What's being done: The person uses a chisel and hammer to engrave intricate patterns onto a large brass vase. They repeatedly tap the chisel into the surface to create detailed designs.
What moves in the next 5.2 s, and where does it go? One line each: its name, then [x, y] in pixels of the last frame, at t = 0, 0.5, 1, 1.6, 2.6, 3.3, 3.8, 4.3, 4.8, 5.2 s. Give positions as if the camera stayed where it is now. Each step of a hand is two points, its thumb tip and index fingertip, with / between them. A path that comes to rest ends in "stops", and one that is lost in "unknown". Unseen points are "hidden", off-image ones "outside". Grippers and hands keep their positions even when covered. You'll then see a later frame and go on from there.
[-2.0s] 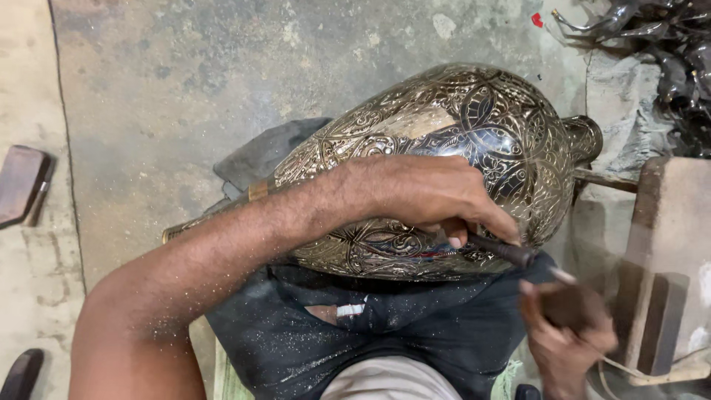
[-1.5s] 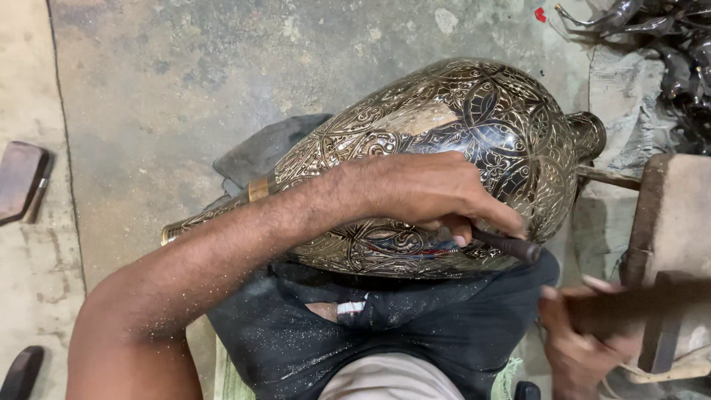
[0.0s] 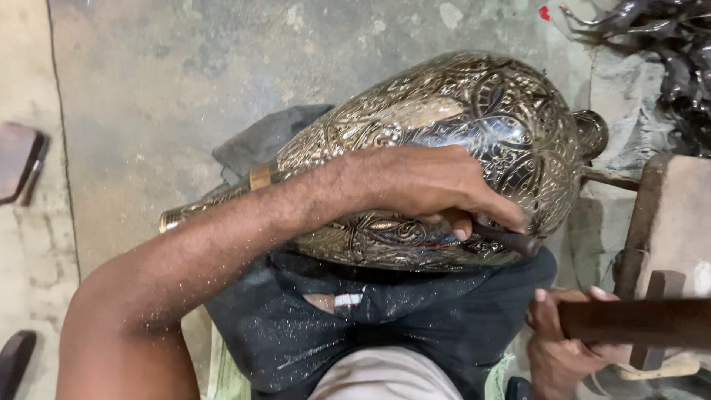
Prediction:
dark metal chisel: [505, 238] [502, 235] [495, 235] [502, 202] [497, 201] [481, 195] [477, 195] [472, 196] [469, 197] [491, 190]
wooden mallet stick: [633, 322] [628, 312] [553, 264] [573, 240] [586, 238] [576, 235] [525, 221] [600, 252] [540, 237] [517, 230]
left hand: [480, 228]/[521, 237] [476, 227]/[510, 235] [469, 228]/[508, 230] [494, 213]/[542, 197] [472, 209]/[515, 191] [463, 203]/[485, 186] [458, 200]/[482, 196] [453, 205]/[490, 190] [448, 206]/[481, 197] [477, 207]/[501, 184]
right hand: [536, 292]/[566, 289] [530, 289]/[554, 287] [526, 300]/[537, 290] [528, 285]/[554, 266] [558, 277]/[571, 272] [554, 287]/[573, 280] [569, 272]/[583, 267] [577, 270]/[588, 272] [559, 280]/[581, 274] [515, 303]/[530, 286]

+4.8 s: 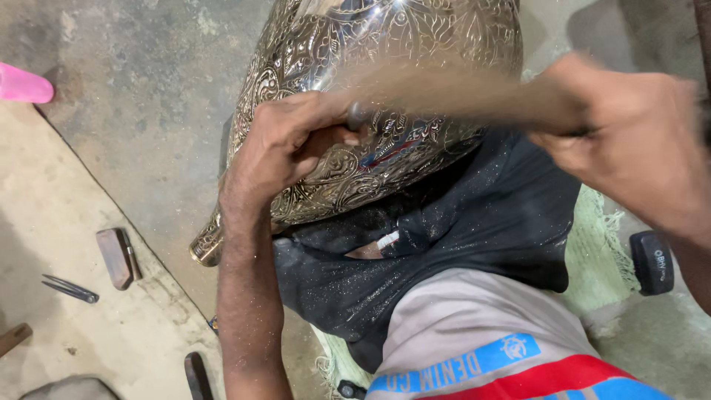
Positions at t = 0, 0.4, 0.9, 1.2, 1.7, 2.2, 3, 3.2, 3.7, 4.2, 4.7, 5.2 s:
dark metal chisel: [355, 116] [370, 91] [391, 98] [390, 98] [382, 108] [387, 112] [393, 108] [389, 105] [365, 93] [265, 70] [321, 103] [373, 117]
wooden mallet stick: [467, 94] [491, 86] [510, 94] [538, 97] [435, 78] [538, 88] [519, 81] [446, 84] [522, 72] [555, 58] [591, 62] [497, 76]
left hand: [347, 137]/[361, 109] [374, 117]/[374, 77] [378, 110]/[389, 82] [377, 117]/[383, 84] [375, 122]/[387, 91] [372, 128]/[385, 99] [378, 128]/[396, 95] [379, 121]/[383, 104] [363, 108]/[371, 74] [294, 88]/[271, 57] [335, 124]/[326, 80] [346, 129]/[371, 99]
right hand: [524, 124]/[540, 101] [533, 168]/[549, 135] [522, 154]/[552, 104] [519, 155]/[539, 128] [513, 141]/[534, 113] [508, 147]/[517, 107] [507, 124]/[533, 104] [521, 139]/[536, 112] [553, 125]/[561, 94] [547, 113]/[570, 99] [523, 147]/[541, 140] [519, 154]/[541, 118]

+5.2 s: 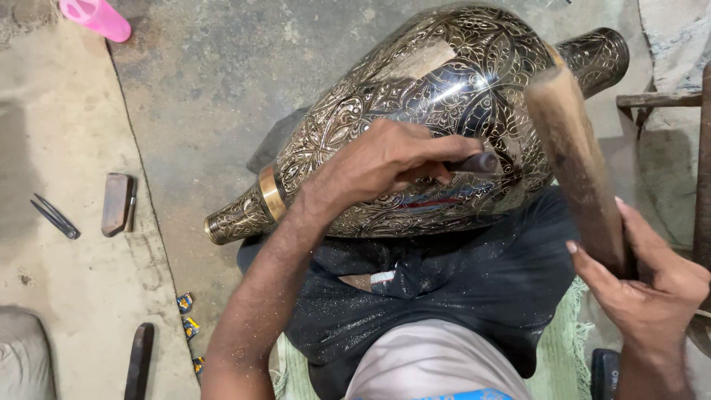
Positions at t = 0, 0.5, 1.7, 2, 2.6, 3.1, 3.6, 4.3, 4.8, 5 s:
wooden mallet stick: [580, 172] [592, 173] [556, 171] [549, 175] [560, 144] [528, 161] [557, 175] [506, 173] [534, 176] [527, 164]
left hand: [436, 163]/[479, 148] [436, 171]/[478, 148] [437, 170]/[475, 157] [445, 162]/[475, 159] [439, 158]/[475, 140] [448, 174]/[464, 154] [445, 171]/[464, 164] [439, 178]/[461, 173] [417, 160]/[432, 167] [436, 169]/[450, 162]
right hand: [575, 244]/[607, 221] [562, 229]/[586, 194] [574, 226]/[600, 187] [572, 229]/[597, 198] [583, 226]/[619, 183] [576, 231]/[594, 199] [576, 240]/[594, 206] [598, 215]/[596, 185] [601, 215]/[604, 182] [617, 213]/[621, 183]

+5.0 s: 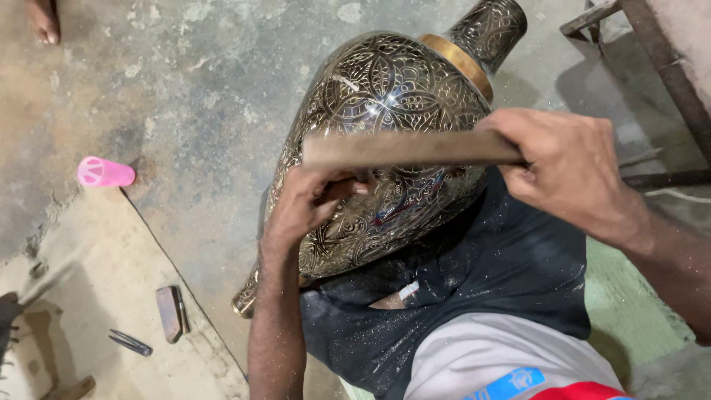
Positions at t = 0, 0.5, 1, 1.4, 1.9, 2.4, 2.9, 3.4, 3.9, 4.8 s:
dark metal chisel: hidden [368, 162] [348, 157] [338, 163] [312, 155] [192, 319] [274, 345] [263, 351] [266, 353] [196, 329]
wooden mallet stick: [413, 149] [424, 124] [411, 104] [388, 103] [495, 170] [505, 157] [514, 180] [438, 350] [442, 366] [402, 323]
left hand: [360, 183]/[366, 173] [359, 182]/[366, 157] [352, 174]/[347, 142] [354, 181]/[341, 151] [329, 171]/[313, 143] [217, 311]/[192, 309] [288, 344]/[273, 340] [277, 347]/[261, 345] [278, 347]/[263, 346] [207, 316]/[193, 321]
right hand: [505, 154]/[487, 131] [487, 153]/[490, 124] [498, 143]/[502, 116] [478, 139]/[476, 103] [509, 172]/[524, 170] [519, 179]/[529, 175] [530, 185]/[537, 176] [541, 303]/[523, 265] [554, 314]/[541, 274] [565, 269]/[555, 260]

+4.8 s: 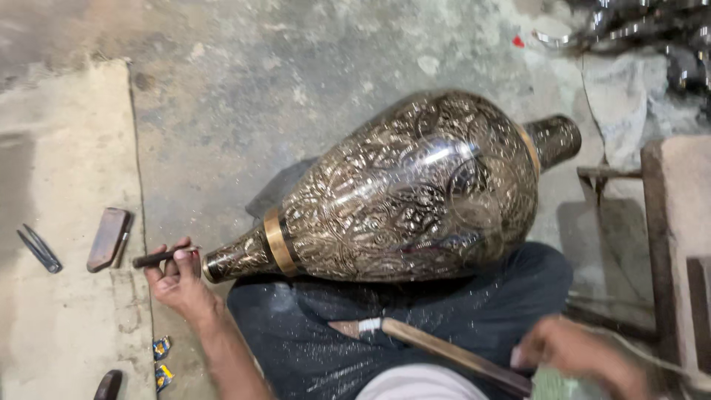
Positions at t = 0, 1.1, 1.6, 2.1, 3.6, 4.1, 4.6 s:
large engraved brass vase: [411, 191] [400, 185] [405, 180] [409, 183] [375, 184] stops
dark metal chisel: [162, 257] hidden [186, 258] [204, 251] [480, 228] [477, 230] [470, 239]
wooden mallet stick: [455, 356] [455, 356] [455, 356] [455, 356] [532, 245] [518, 250] [481, 232]
left hand: [181, 249]/[162, 247] [162, 274]/[195, 242] [162, 278]/[189, 242] [178, 264]/[197, 253] [466, 218]/[492, 218] [459, 220]/[483, 217] [454, 223]/[467, 225]
right hand: [527, 361]/[518, 350] [571, 111]/[557, 121] [582, 105]/[558, 101] [584, 122]/[565, 112] [529, 328]/[527, 313] [504, 289]/[517, 294] [483, 274]/[494, 287]

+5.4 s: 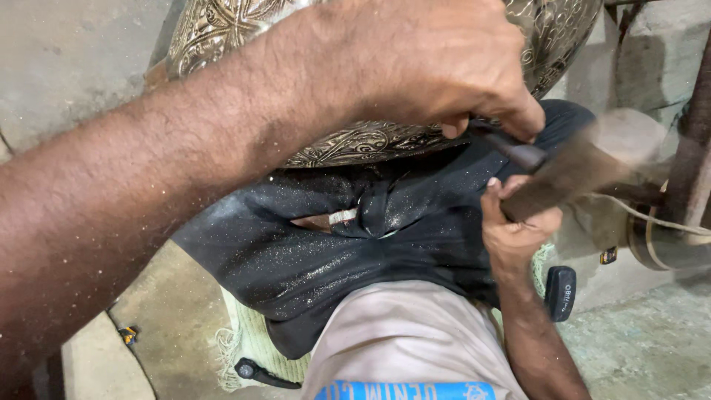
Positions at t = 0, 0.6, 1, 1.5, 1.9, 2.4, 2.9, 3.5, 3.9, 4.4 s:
dark metal chisel: [505, 146] [511, 142] [507, 147] [604, 29] [544, 98] [544, 107] [538, 106] [529, 114] [542, 109] [535, 111]
wooden mallet stick: [580, 167] [611, 199] [606, 207] [630, 132] [574, 106] [673, 204] [660, 208] [641, 223] [628, 127] [640, 195]
left hand: [474, 117]/[502, 120] [472, 121]/[512, 110] [477, 116]/[500, 122] [538, 51]/outside [508, 75]/[557, 74] [510, 91]/[572, 87] [499, 94]/[572, 79] [485, 104]/[555, 101] [493, 104]/[555, 78] [490, 106]/[544, 82]
right hand: [496, 182]/[510, 197] [501, 184]/[515, 198] [490, 176]/[506, 189] [505, 192]/[527, 188] [533, 177]/[549, 170] [547, 185]/[570, 187] [541, 181]/[566, 193] [518, 184]/[538, 187] [514, 180]/[530, 187] [531, 181]/[554, 194]

